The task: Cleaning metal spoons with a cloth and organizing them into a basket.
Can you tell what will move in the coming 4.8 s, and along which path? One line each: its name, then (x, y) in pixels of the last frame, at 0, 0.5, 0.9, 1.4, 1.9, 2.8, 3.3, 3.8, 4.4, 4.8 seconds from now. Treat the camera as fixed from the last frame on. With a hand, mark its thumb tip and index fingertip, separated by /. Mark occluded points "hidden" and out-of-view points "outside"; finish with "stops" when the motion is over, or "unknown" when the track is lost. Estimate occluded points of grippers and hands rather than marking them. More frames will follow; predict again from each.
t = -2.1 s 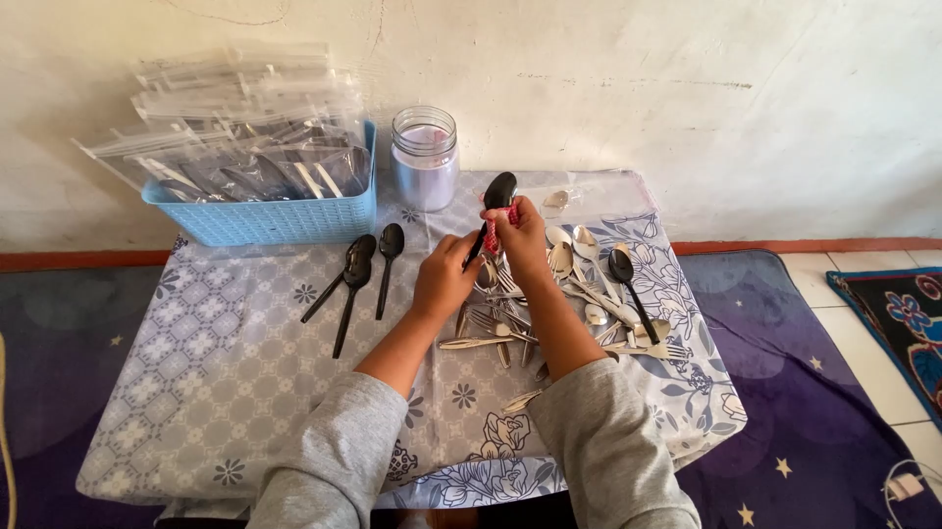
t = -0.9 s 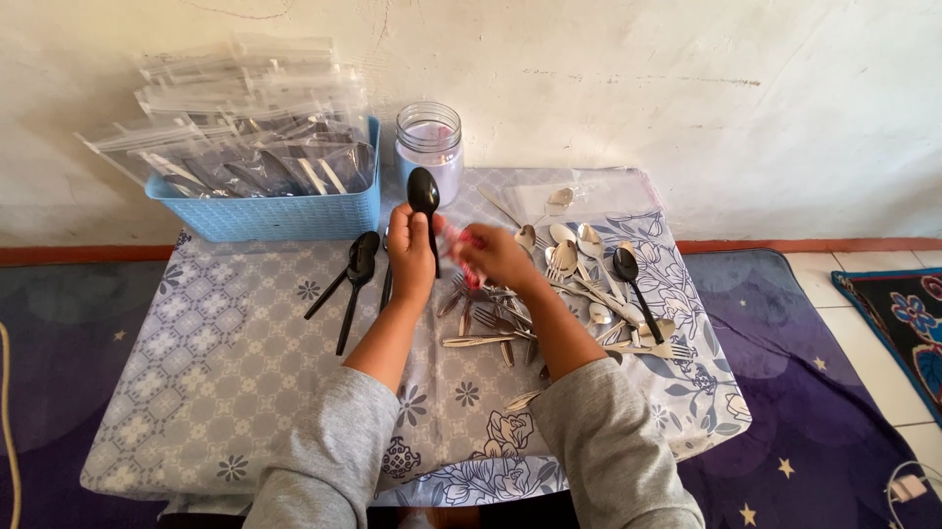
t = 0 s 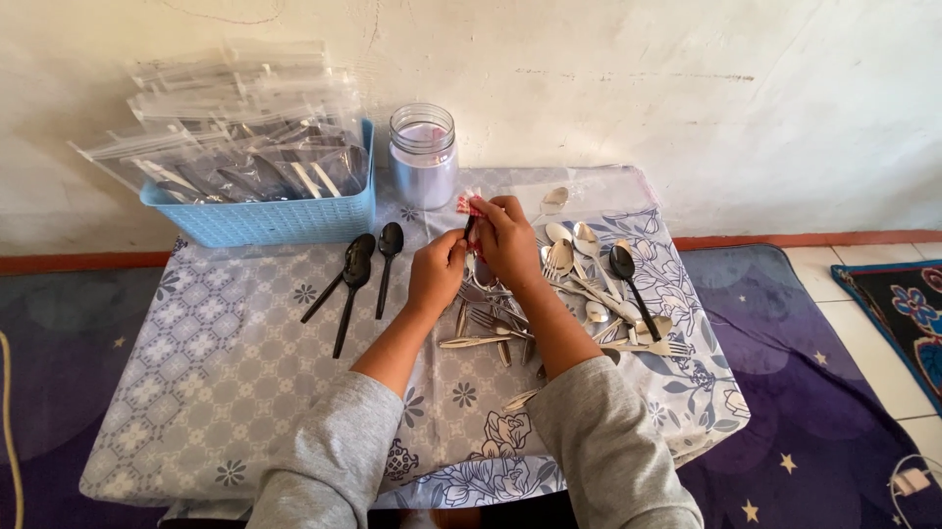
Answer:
black plastic spoon: (469, 228) (465, 215) (462, 218) (437, 237) (415, 238) (401, 260) (401, 260) (401, 260) (401, 275) (450, 235)
black plastic spoon: (387, 267) (387, 267) (387, 267) (387, 267) (387, 267) (387, 267) (387, 267) (387, 267) (438, 233) (470, 212)
red and white checked cloth: (471, 210) (457, 227) (451, 230) (501, 213) (528, 252) (528, 268) stops
clear plastic zip bag: (580, 193) (580, 193) (580, 193) (580, 193) (580, 193) (538, 201) (465, 301) (459, 330) (462, 336) (468, 347)
left hand: (463, 245)/(472, 239) (448, 249)/(444, 218) (452, 250)/(449, 219) (436, 258)/(438, 231) (413, 262)/(410, 260) (450, 241)/(465, 239) (452, 249)/(467, 231) (415, 293)/(393, 285) (440, 282)/(438, 259) (479, 272)/(475, 246)
right hand: (481, 220)/(471, 204) (469, 234)/(460, 227) (468, 233)/(457, 227) (515, 220)/(510, 212) (524, 244)/(538, 243) (485, 224)/(485, 210) (429, 367)/(420, 366) (409, 299)/(398, 298) (393, 265)/(391, 270) (409, 231)/(405, 214)

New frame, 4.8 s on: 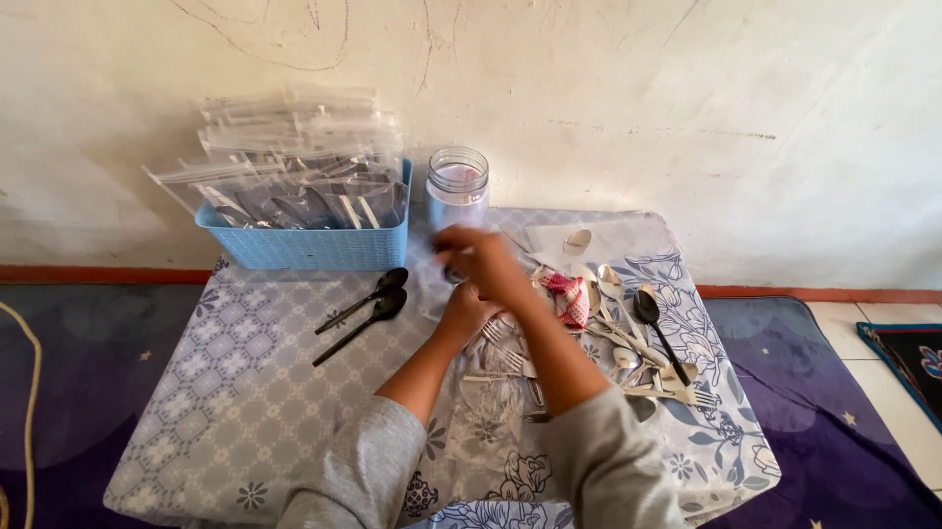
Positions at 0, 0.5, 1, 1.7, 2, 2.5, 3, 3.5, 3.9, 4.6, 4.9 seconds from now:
black plastic spoon: (477, 265) (558, 205) (530, 224) (512, 246) (498, 251) stops
black plastic spoon: (512, 242) (554, 220) (538, 230) (524, 233) (555, 209) (554, 214) (552, 221) (540, 235) (526, 253) (517, 276) (515, 295)
right hand: (440, 259)/(437, 243) (544, 209)/(557, 204) (517, 231)/(527, 227) (498, 242)/(508, 239) (536, 211)/(534, 208) (537, 212)/(540, 215) (546, 211)/(542, 216) (535, 223)/(546, 204) (515, 247)/(524, 218) (513, 242)/(512, 218) (514, 250)/(509, 237)

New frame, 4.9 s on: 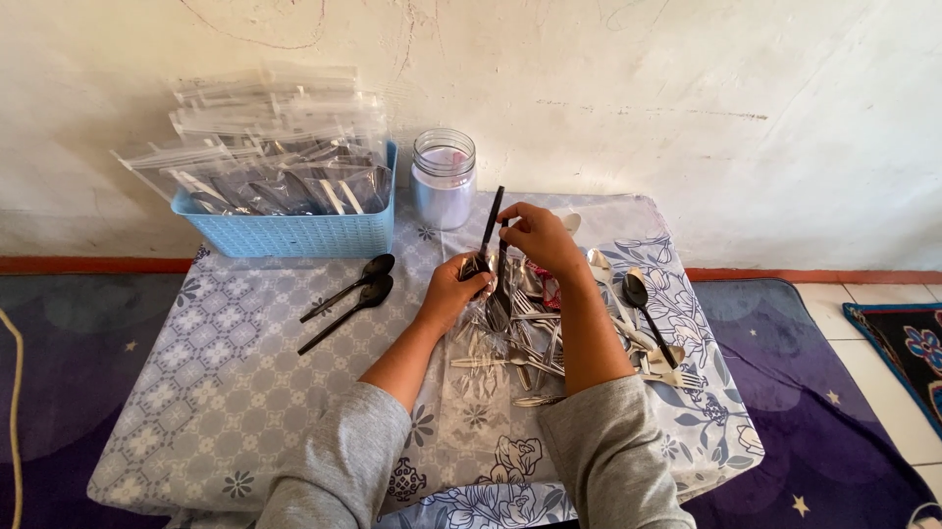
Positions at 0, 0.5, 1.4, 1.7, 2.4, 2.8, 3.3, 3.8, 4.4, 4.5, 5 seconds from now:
black plastic spoon: (486, 238) (483, 238) (485, 259) (476, 299) (456, 267) (462, 267) (468, 268) (455, 258) (450, 252) (448, 271) (445, 251)
black plastic spoon: (500, 279) (498, 274) (500, 320) (494, 317) (484, 278) (484, 268) (488, 270) (470, 271) (471, 268) (470, 271) (473, 262)
clear plastic zip bag: (477, 350) (476, 350) (482, 348) (477, 348) (471, 300) (475, 285) (478, 282) (467, 258) (468, 246) (467, 245) (458, 229)
left hand: (488, 275)/(485, 258) (486, 272)/(484, 258) (493, 277)/(490, 261) (490, 275)/(488, 263) (467, 245)/(463, 223) (476, 221)/(475, 189) (472, 254)/(470, 209) (462, 240)/(473, 207) (457, 245)/(460, 183) (459, 246)/(460, 183) (447, 231)/(454, 182)
right hand: (505, 234)/(500, 220) (510, 222)/(505, 217) (494, 220)/(493, 203) (485, 233)/(484, 233) (492, 224)/(488, 215) (486, 221)/(489, 197) (491, 215)/(498, 199) (471, 246)/(474, 201) (468, 247)/(467, 200) (473, 248)/(472, 199) (473, 239)/(476, 197)

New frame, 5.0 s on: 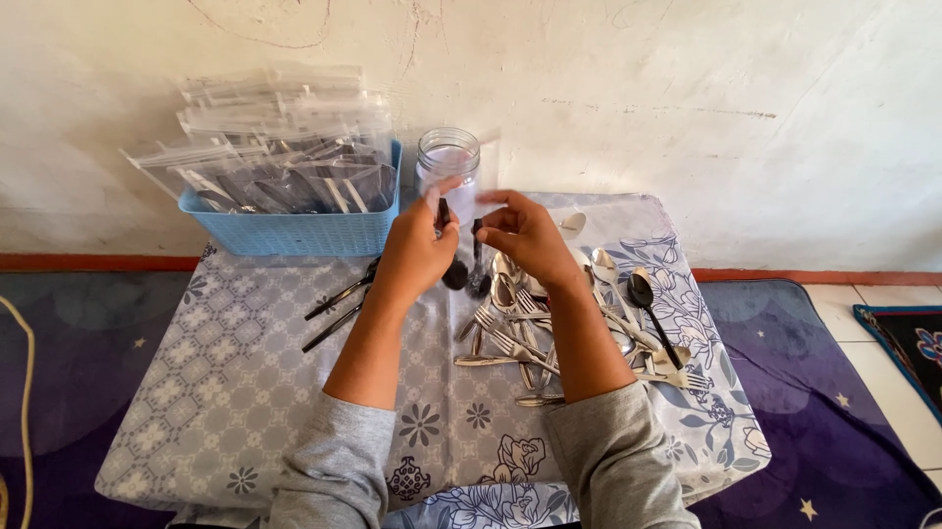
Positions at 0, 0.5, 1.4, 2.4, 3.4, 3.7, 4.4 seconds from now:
black plastic spoon: (449, 250) (452, 280) (441, 267) (448, 280) (445, 278) (442, 279) (435, 259)
black plastic spoon: (477, 262) (474, 274) (468, 266) (469, 277) (467, 277) (465, 278) (460, 256)
clear plastic zip bag: (462, 228) (467, 234) (464, 235) (460, 255) (460, 259) (457, 261) (447, 247)
left hand: (452, 230)/(459, 181) (456, 241)/(463, 188) (442, 218)/(444, 220) (435, 237)/(444, 242) (432, 240)/(439, 237) (443, 234)/(441, 225) (449, 258)/(418, 269)
right hand: (477, 238)/(480, 196) (476, 238)/(476, 216) (504, 204)/(518, 178) (476, 249)/(479, 238) (479, 247)/(477, 239) (477, 250)/(475, 239) (445, 255)/(454, 244)

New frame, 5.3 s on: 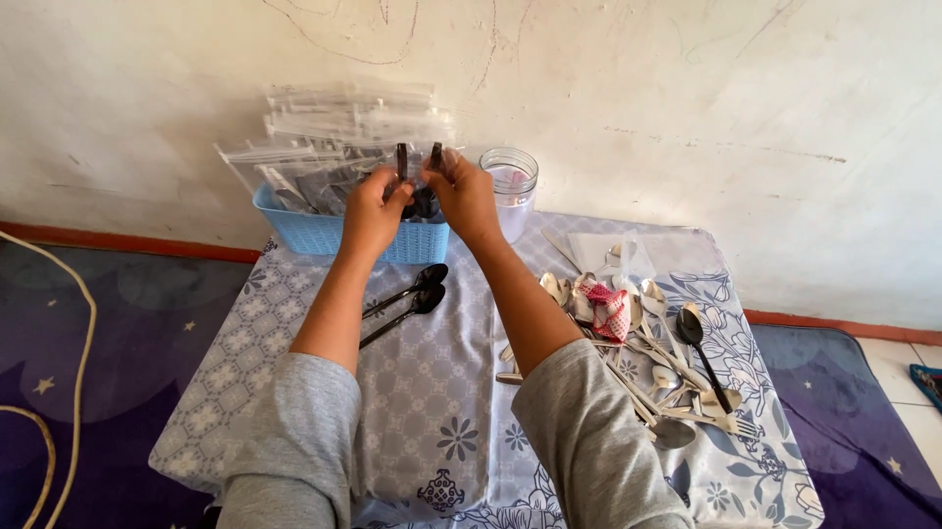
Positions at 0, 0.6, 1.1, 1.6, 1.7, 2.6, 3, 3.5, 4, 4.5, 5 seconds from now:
black plastic spoon: (402, 179) (401, 190) (405, 199) (393, 197) (389, 196) (400, 198) (393, 196) (396, 192) hidden hidden hidden
clear plastic zip bag: (417, 173) (416, 180) (418, 189) (410, 193) (407, 191) (413, 189) (412, 191) (411, 190) (419, 196) stops
left hand: (406, 187)/(408, 185) (408, 208)/(396, 206) (407, 216)/(396, 213) (402, 211)/(388, 212) (399, 208)/(386, 213) (406, 210)/(400, 191) (404, 206)/(385, 218) (401, 206)/(392, 212) (399, 211)/(378, 199) (516, 286)/(514, 283) (515, 302)/(518, 298)
right hand: (419, 176)/(428, 174) (416, 197)/(430, 198) (420, 209)/(436, 213) (414, 215)/(436, 216) (412, 214)/(432, 208) (420, 210)/(428, 196) (419, 209)/(435, 200) (423, 213)/(431, 203) (464, 208)/(475, 200) (626, 245)/(627, 240) (591, 273)/(593, 272)

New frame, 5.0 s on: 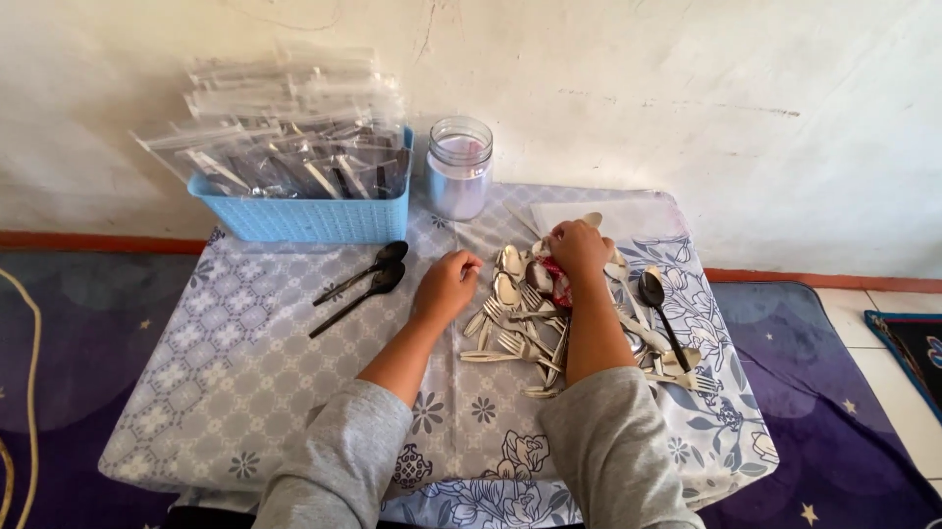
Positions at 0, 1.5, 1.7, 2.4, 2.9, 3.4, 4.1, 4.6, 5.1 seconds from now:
black plastic spoon: (361, 298) (361, 298) (361, 298) (361, 298) (360, 298) (490, 183) (484, 211) (530, 179) (501, 200)
black plastic spoon: (364, 272) (364, 272) (364, 272) (364, 272) (422, 227) (496, 170) (481, 218) (469, 220) (471, 221)
clear plastic zip bag: (606, 219) (465, 308) (478, 307) (477, 284) (479, 266) (486, 298) (487, 318) stops
metal spoon: (589, 222) (541, 240) (541, 240) (541, 240) (541, 240) hidden hidden hidden hidden
left hand: (475, 274)/(478, 270) (439, 242)/(467, 226) (451, 287)/(489, 246) (436, 254)/(449, 254) (463, 280)/(455, 282) (478, 258)/(494, 257) (477, 257)/(492, 258) (473, 252)/(481, 258) (473, 253)/(481, 258)
right hand: (551, 240)/(554, 239) (455, 346)/(452, 344) (460, 336)/(456, 338) (399, 280)/(389, 276) (376, 286)/(372, 285) (484, 186)/(485, 178) (477, 210)/(481, 206) (493, 196)/(498, 183) (485, 204)/(482, 211)

